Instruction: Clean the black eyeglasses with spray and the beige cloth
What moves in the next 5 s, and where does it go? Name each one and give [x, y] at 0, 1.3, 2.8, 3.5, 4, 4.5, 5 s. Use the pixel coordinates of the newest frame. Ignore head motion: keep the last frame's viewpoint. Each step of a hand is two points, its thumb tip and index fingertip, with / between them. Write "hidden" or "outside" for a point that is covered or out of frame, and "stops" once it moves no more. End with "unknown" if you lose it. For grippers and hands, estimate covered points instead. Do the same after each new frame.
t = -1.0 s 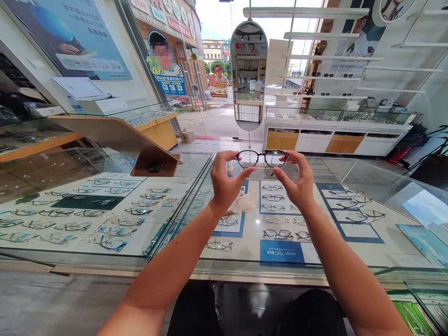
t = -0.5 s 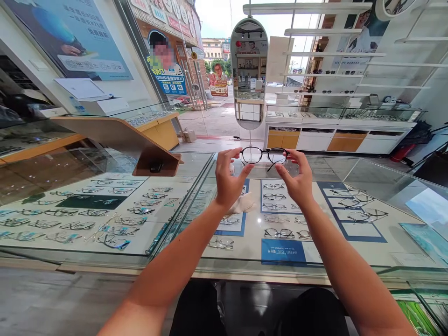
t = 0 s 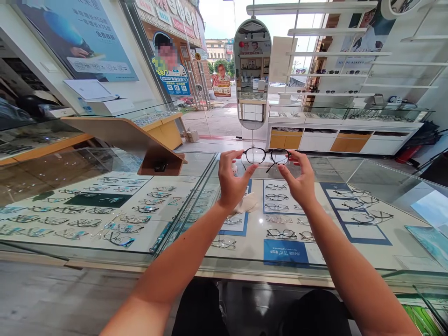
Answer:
black round eyeglasses: [267, 156] [266, 156] [267, 156] [266, 161] [266, 160] [266, 161] [266, 167]
left hand: [257, 164]/[245, 153] [259, 165]/[246, 155] [259, 165]/[247, 155] [261, 166]/[245, 155] [260, 166]/[245, 153] [260, 167]/[247, 152] [269, 176]/[261, 158]
right hand: [279, 165]/[286, 152] [279, 166]/[284, 151] [280, 165]/[288, 153] [295, 158]/[289, 156] [290, 159]/[284, 156] [290, 159]/[284, 156] [275, 170]/[274, 174]

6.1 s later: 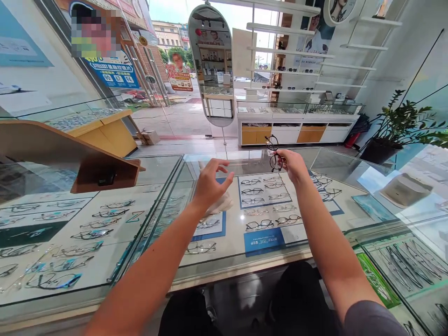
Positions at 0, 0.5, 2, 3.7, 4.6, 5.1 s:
black round eyeglasses: [274, 153] [307, 164] [312, 171] [312, 171] [318, 164] [352, 270]
white counter drawer: hidden hidden [265, 296] [276, 300] stops
left hand: [232, 173]/[230, 166] [234, 177]/[234, 176] [306, 286]/[318, 288] [339, 310]/[324, 306] [323, 162]/[311, 171] [376, 288]/[354, 283]
right hand: [275, 150]/[273, 154] [310, 162]/[313, 163] [336, 232]/[331, 222] [350, 215]/[346, 218] [344, 214]/[343, 218] [349, 214]/[346, 218]

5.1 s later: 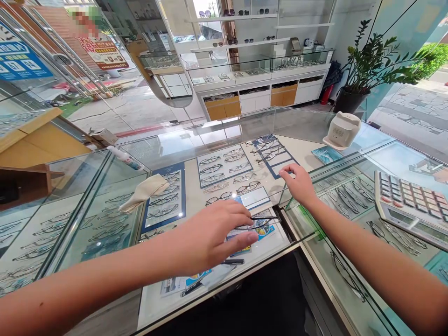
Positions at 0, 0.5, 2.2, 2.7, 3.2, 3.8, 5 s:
black round eyeglasses: [256, 224] [255, 195] hidden hidden [267, 146] [268, 147] [269, 143]
left hand: [258, 236]/[257, 235] [262, 207]/[257, 197] unknown
right hand: [281, 171]/[282, 175] [278, 173]/[280, 176] [277, 179]/[276, 179] [276, 178]/[275, 178] [276, 179]/[275, 178] [277, 179]/[275, 178] [286, 169]/[285, 173]

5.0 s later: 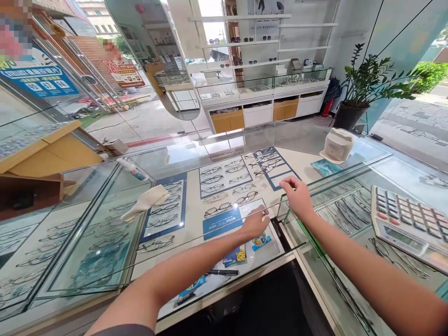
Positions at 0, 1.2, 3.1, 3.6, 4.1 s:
thin dark-framed eyeglasses: [265, 161] [260, 156] hidden [273, 162] [275, 164]

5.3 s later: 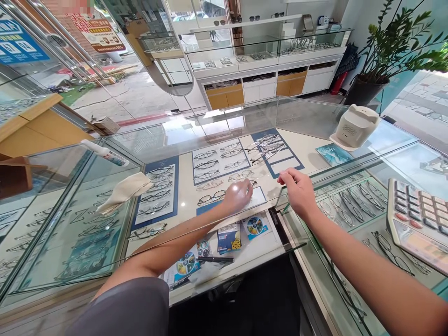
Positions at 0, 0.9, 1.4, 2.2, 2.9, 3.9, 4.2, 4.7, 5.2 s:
thin dark-framed eyeglasses: [265, 155] [265, 155] [264, 151] [235, 250] [266, 169] [284, 161] stops
left hand: [251, 191]/[250, 191] [266, 154]/[261, 151] [268, 150]/[263, 153] [234, 253]/[228, 258] [267, 179]/[268, 179] [284, 163]/[283, 167] [284, 164]/[284, 168] [280, 155]/[280, 153] [273, 157]/[280, 153]
right hand: [281, 172]/[281, 185] [281, 172]/[279, 185] [280, 172]/[278, 184] [297, 168]/[294, 180] [262, 195]/[268, 203] stops

